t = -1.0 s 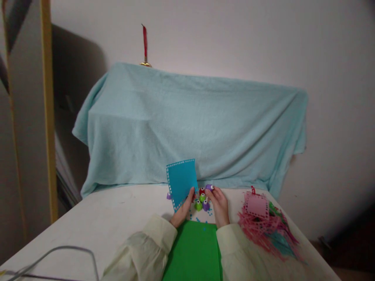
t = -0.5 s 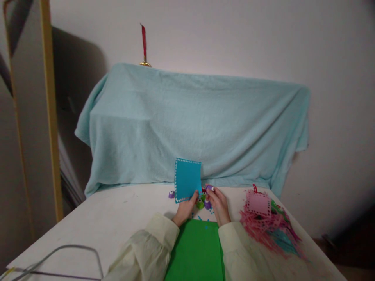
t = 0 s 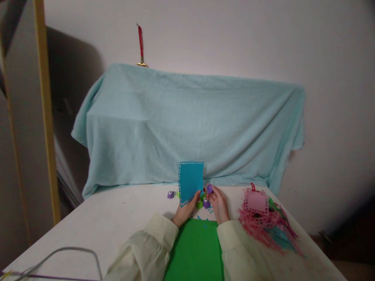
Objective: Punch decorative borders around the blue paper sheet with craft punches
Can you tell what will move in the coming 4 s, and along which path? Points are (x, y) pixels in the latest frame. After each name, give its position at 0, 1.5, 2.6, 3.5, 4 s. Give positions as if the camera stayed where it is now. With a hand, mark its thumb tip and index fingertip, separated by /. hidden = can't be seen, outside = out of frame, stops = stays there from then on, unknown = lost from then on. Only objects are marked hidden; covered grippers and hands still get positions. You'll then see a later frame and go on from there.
blue paper sheet: (191, 181) hidden (191, 174) (192, 176) (195, 174)
purple craft punch: (210, 190) (208, 191) (207, 192) (207, 193) (203, 193)
right hand: (213, 187)/(209, 185) (211, 188)/(209, 187) (207, 189)/(205, 193) (209, 188)/(208, 192) (203, 192)/(202, 190)

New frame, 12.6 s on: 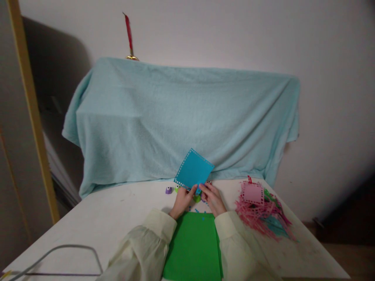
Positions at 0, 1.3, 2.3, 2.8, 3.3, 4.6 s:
right hand: (201, 186)/(202, 188) (202, 186)/(201, 187) (203, 185)/(202, 186) (204, 185)/(202, 187) (201, 186)/(201, 188) (221, 179)/(210, 184)

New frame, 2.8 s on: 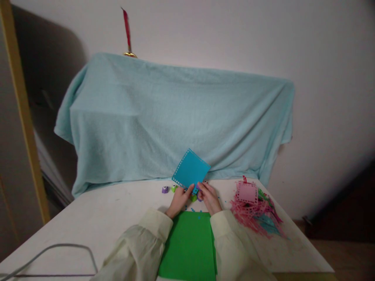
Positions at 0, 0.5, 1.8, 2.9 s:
right hand: (200, 184)/(198, 186) (198, 185)/(197, 187) (217, 179)/(207, 183) (215, 181)/(211, 183)

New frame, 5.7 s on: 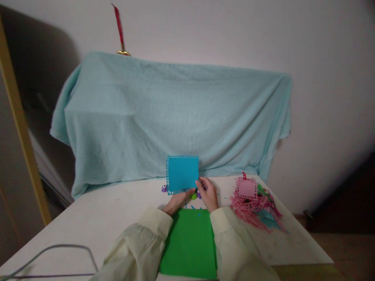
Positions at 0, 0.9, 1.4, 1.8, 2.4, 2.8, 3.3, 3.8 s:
blue paper sheet: (183, 173) (191, 169) (195, 165) stops
right hand: (199, 182)/(199, 178) (202, 180)/(201, 183) (205, 179)/(203, 179) stops

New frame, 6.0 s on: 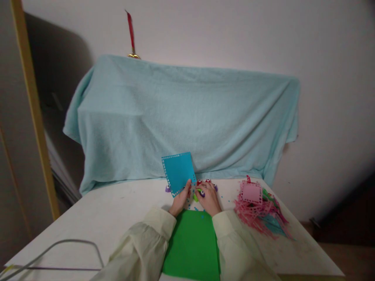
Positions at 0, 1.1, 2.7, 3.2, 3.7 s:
green craft punch: (199, 191) (200, 191) (206, 181) stops
right hand: (198, 191)/(196, 188) (200, 191)/(198, 186) (205, 183)/(205, 178) stops

